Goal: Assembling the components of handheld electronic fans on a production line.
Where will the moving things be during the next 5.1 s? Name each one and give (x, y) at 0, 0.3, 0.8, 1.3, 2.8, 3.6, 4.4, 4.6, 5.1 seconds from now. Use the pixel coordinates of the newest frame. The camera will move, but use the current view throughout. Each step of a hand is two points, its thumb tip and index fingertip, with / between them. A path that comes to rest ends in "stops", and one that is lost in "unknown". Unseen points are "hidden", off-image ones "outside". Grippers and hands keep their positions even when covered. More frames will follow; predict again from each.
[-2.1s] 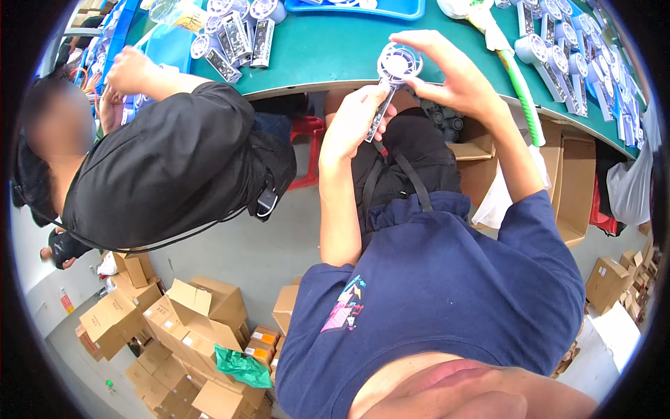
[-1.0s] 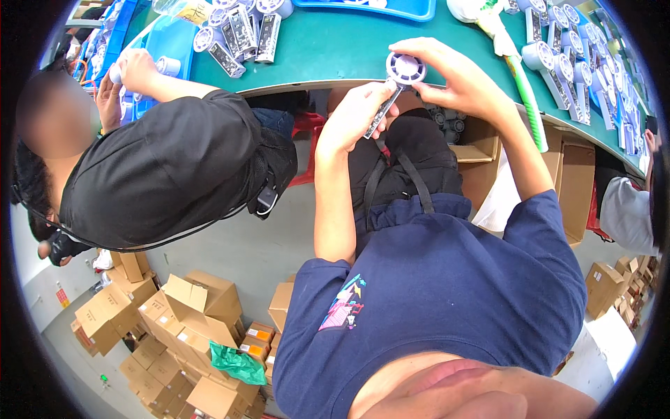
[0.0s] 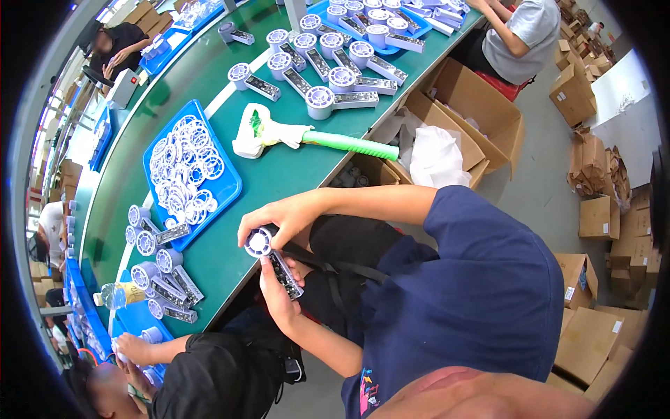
lavender handheld fan: (270, 258) (271, 255) (274, 256) (273, 260) (270, 258) (282, 234) (282, 229) (281, 224) (285, 230)
green-handled mallet with white wrapped head: (306, 136) (306, 136) (306, 136) (306, 136) (306, 136) (306, 136) (304, 136) (290, 146) (288, 189)
left hand: (260, 257)/(281, 254) (261, 254)/(282, 251) (262, 250)/(285, 249) (258, 253)/(284, 250) (268, 264)/(282, 252) (279, 245)/(292, 234) (279, 241)/(293, 229) (277, 237)/(297, 231) (281, 235)/(301, 227)
right hand: (277, 250)/(247, 247) (273, 251)/(246, 246) (270, 254)/(251, 249) (270, 253)/(252, 253) (271, 248)/(245, 236) (284, 148)/(283, 120) (276, 144)/(284, 123) (278, 153)/(286, 133) (279, 174)/(288, 171)

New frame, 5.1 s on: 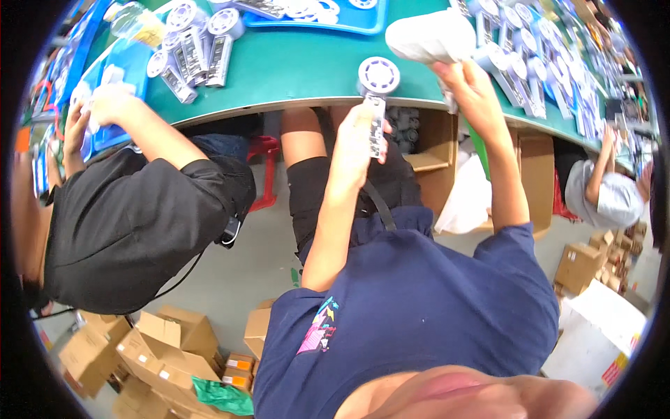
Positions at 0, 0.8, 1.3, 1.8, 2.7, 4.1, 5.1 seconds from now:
lavender handheld fan: (377, 98) (382, 91) (377, 92) (383, 90) (379, 96) (394, 87) (382, 92)
green-handled mallet with white wrapped head: (452, 75) (458, 66) (442, 54) (444, 52) (423, 64) (476, 93) (466, 49)
left hand: (373, 98)/(389, 110) (369, 99)/(386, 107) (370, 97)/(386, 105) (369, 95)/(384, 107) (370, 93)/(385, 109) (382, 90)/(402, 102) (371, 91)/(388, 103)
right hand: (449, 59)/(446, 64) (432, 43)/(430, 47) (436, 34)/(435, 41) (425, 30)/(430, 35) (391, 59)/(415, 51) (451, 92)/(450, 83) (445, 45)/(454, 31)

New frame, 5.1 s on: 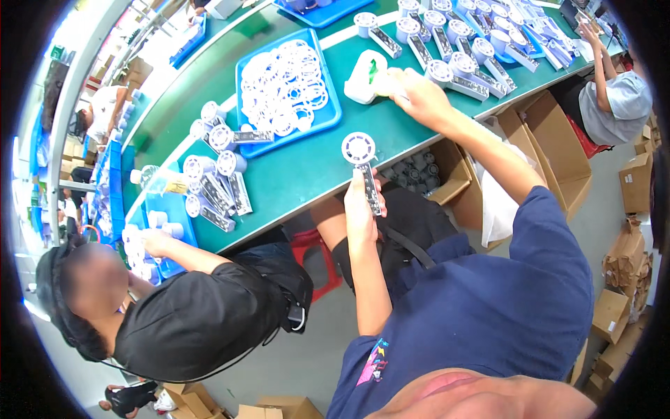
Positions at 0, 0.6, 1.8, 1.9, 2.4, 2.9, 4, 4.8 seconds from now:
lavender handheld fan: (364, 167) (285, 155) (303, 149) (302, 150) (304, 150) (306, 148) (306, 148) (300, 151)
left hand: (355, 172)/(375, 172) (301, 154)/(301, 151) (316, 154)/(311, 155) (315, 153)/(311, 155) (317, 152)/(313, 154) (320, 152)/(314, 153) (321, 153)/(314, 153) (316, 156)/(311, 158)
right hand: (392, 96)/(391, 79) (375, 105)/(377, 85) (380, 99)/(379, 75) stops

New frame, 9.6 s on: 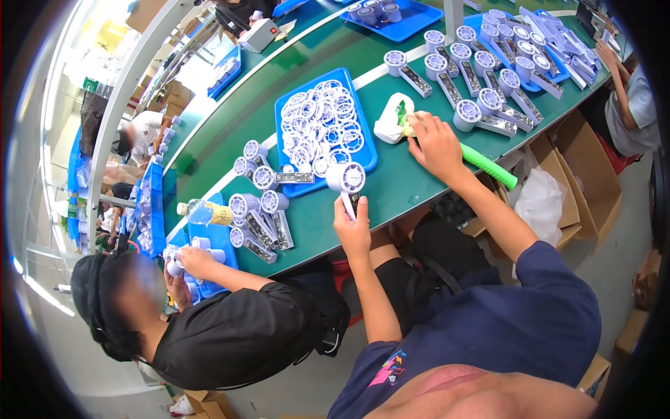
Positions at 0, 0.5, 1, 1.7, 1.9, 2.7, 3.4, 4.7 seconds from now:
lavender handheld fan: (350, 190) (345, 190) (344, 191) (338, 191) (334, 191) (340, 38) (324, 45) hidden
lavender handheld fan: (405, 71) (405, 71) (405, 71) (405, 71) (405, 71) (405, 71) (405, 71) (380, 63)
left hand: (363, 197)/(355, 194) (360, 197)/(351, 194) (358, 197)/(350, 194) (350, 195)/(348, 194) (331, 196)/(339, 184) (357, 196)/(358, 197) (356, 201)/(358, 204) (358, 189)/(357, 191)
right hand: (415, 139)/(414, 118) (412, 139)/(413, 117) (412, 139)/(412, 117) (416, 141)/(415, 135) (380, 197)/(380, 181) (342, 51)/(357, 54) (327, 60)/(340, 54) (365, 56)/(373, 35)

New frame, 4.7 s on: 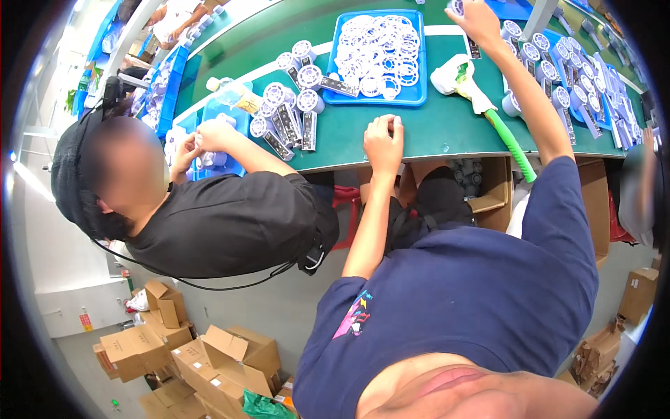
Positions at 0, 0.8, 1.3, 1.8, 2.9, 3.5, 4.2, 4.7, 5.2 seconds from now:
lavender handheld fan: (465, 23) (377, 149) (394, 146) (404, 148) (405, 149) (402, 155) (399, 156) stops
round fan grille ring: hidden hidden hidden hidden hidden (393, 83) (434, 118) (401, 139) (402, 139)
small white round cap: hidden hidden (397, 93) (401, 124) (400, 128) (402, 136) (398, 137) hidden hidden
left hand: (398, 119)/(395, 120) (377, 155)/(388, 155) (391, 150)/(402, 153) (404, 149)/(414, 157) (403, 154)/(414, 157) (396, 162)/(407, 162) (392, 154)/(404, 161) (392, 156)/(402, 162) (392, 152)/(400, 164)
right hand: (450, 11)/outside (367, 86)/(366, 80) (400, 99)/(395, 86) (408, 132)/(401, 115) (406, 129)/(403, 118) (386, 90)/(393, 83) (431, 129)/(436, 110) (411, 153)/(393, 126) (412, 152)/(393, 127)

